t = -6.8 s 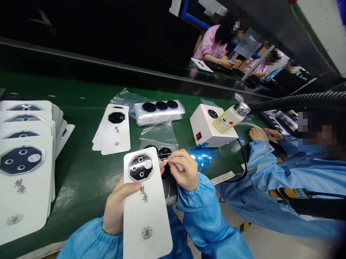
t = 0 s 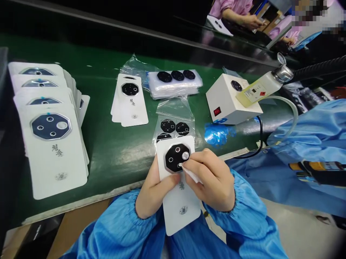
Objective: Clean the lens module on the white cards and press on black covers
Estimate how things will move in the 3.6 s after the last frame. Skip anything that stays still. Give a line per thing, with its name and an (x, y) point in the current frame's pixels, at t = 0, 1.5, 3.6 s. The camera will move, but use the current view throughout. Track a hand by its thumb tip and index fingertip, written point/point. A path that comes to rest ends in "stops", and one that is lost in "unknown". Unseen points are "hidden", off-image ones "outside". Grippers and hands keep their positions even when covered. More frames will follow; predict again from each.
white phone back card with lens module: (180, 184) (180, 189) (182, 192)
small folded white wipe: (190, 173) (192, 184) (201, 196)
left hand: (183, 171)/(177, 151) (180, 179)/(181, 158) (182, 181)/(182, 151)
right hand: (189, 165)/(182, 169) (188, 173)/(181, 176) (192, 182)/(189, 187)

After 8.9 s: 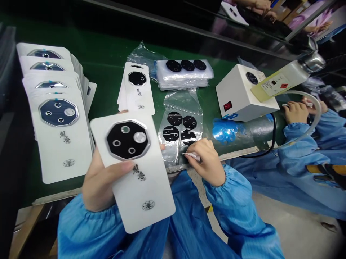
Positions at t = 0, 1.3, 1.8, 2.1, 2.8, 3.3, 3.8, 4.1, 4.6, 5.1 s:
white phone back card with lens module: (135, 171) (176, 205) (175, 202) (175, 201) (169, 198) (174, 195) (175, 190) stops
black octagonal lens cover: (188, 137) hidden hidden hidden (196, 130) (183, 164) stops
left hand: (140, 153)/(124, 112) (177, 189)/(170, 128) (177, 190)/(157, 127) (178, 193)/(159, 127) (177, 182)/(158, 123) (182, 183)/(166, 129) (171, 164)/(169, 129) stops
right hand: (186, 154)/(187, 156) (193, 137)/(191, 133) (193, 139)/(189, 130) (193, 140)/(188, 131) (197, 138)/(199, 123) (186, 177)/(189, 150) (182, 175)/(183, 151) (182, 174)/(183, 152) (185, 172)/(185, 149) (184, 173)/(190, 148)

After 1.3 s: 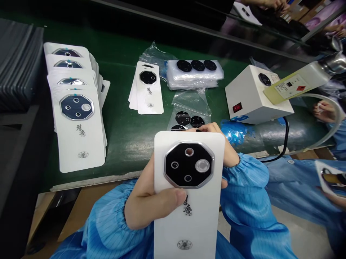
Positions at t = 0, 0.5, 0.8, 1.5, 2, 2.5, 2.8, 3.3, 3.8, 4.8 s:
white phone back card with lens module: (188, 201) (187, 198) (187, 197) (183, 193) (186, 191) (185, 187) (185, 186) (185, 185) (186, 186) (185, 189)
black octagonal lens cover: hidden hidden hidden (206, 129) (197, 161) (194, 161) (193, 161) (194, 160) (195, 160) (192, 162)
left hand: (190, 186)/(181, 126) (190, 186)/(168, 124) (190, 190)/(170, 125) (189, 179)/(173, 120) (193, 181)/(179, 126) (182, 161)/(181, 127) (182, 161)/(181, 127) (183, 161)/(183, 127) stops
right hand: (201, 137)/(199, 133) (201, 139)/(197, 130) (200, 140)/(196, 131) (206, 138)/(209, 123) (196, 175)/(202, 148) (192, 173)/(195, 149) (192, 172)/(196, 149) (195, 170)/(197, 147) (194, 171)/(202, 147) (192, 172)/(197, 149)

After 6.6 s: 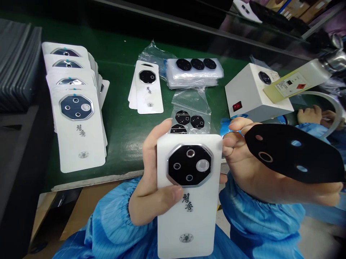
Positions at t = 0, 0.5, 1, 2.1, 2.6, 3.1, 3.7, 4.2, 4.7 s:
white phone back card with lens module: (188, 198) (189, 196) (187, 191) (185, 186) (186, 186) (186, 187) (185, 190) stops
black octagonal lens cover: (295, 153) (298, 166) (218, 184) (193, 161) (193, 161) (191, 161) (190, 165) (189, 165) (190, 162)
left hand: (192, 186)/(170, 122) (193, 187)/(170, 123) (187, 183)/(175, 125) (183, 162)/(180, 125) (182, 162)/(183, 129) (182, 162)/(181, 130) (178, 166)/(176, 133) (177, 167)/(177, 135) (178, 166)/(178, 132)

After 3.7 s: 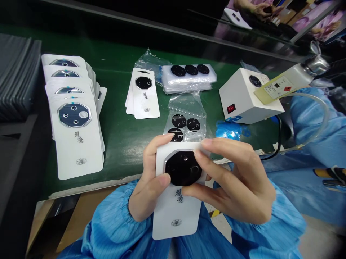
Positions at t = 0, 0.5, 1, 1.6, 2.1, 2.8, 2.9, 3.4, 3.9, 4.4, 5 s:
white phone back card with lens module: (178, 191) (179, 191) (177, 189) (177, 187) (179, 189) (181, 190) (181, 190) (180, 191) (179, 192) (180, 192) (185, 199)
left hand: (172, 169)/(169, 137) (171, 170)/(170, 139) (172, 168)/(171, 136) (172, 167)/(172, 131) (173, 171)/(173, 129) (174, 170)/(171, 127) (174, 172)/(170, 127) (174, 174)/(169, 128) (174, 176)/(170, 129) (174, 175)/(170, 129) (173, 173)/(169, 129)
right hand: (186, 182)/(197, 158) (186, 180)/(194, 155) (187, 178)/(194, 155) (187, 175)/(195, 152) (187, 176)/(196, 151) (186, 177)/(191, 152) (186, 178)/(192, 152) (189, 179)/(194, 151) (191, 180)/(197, 153) (189, 182)/(195, 154) (221, 167)/(218, 143)

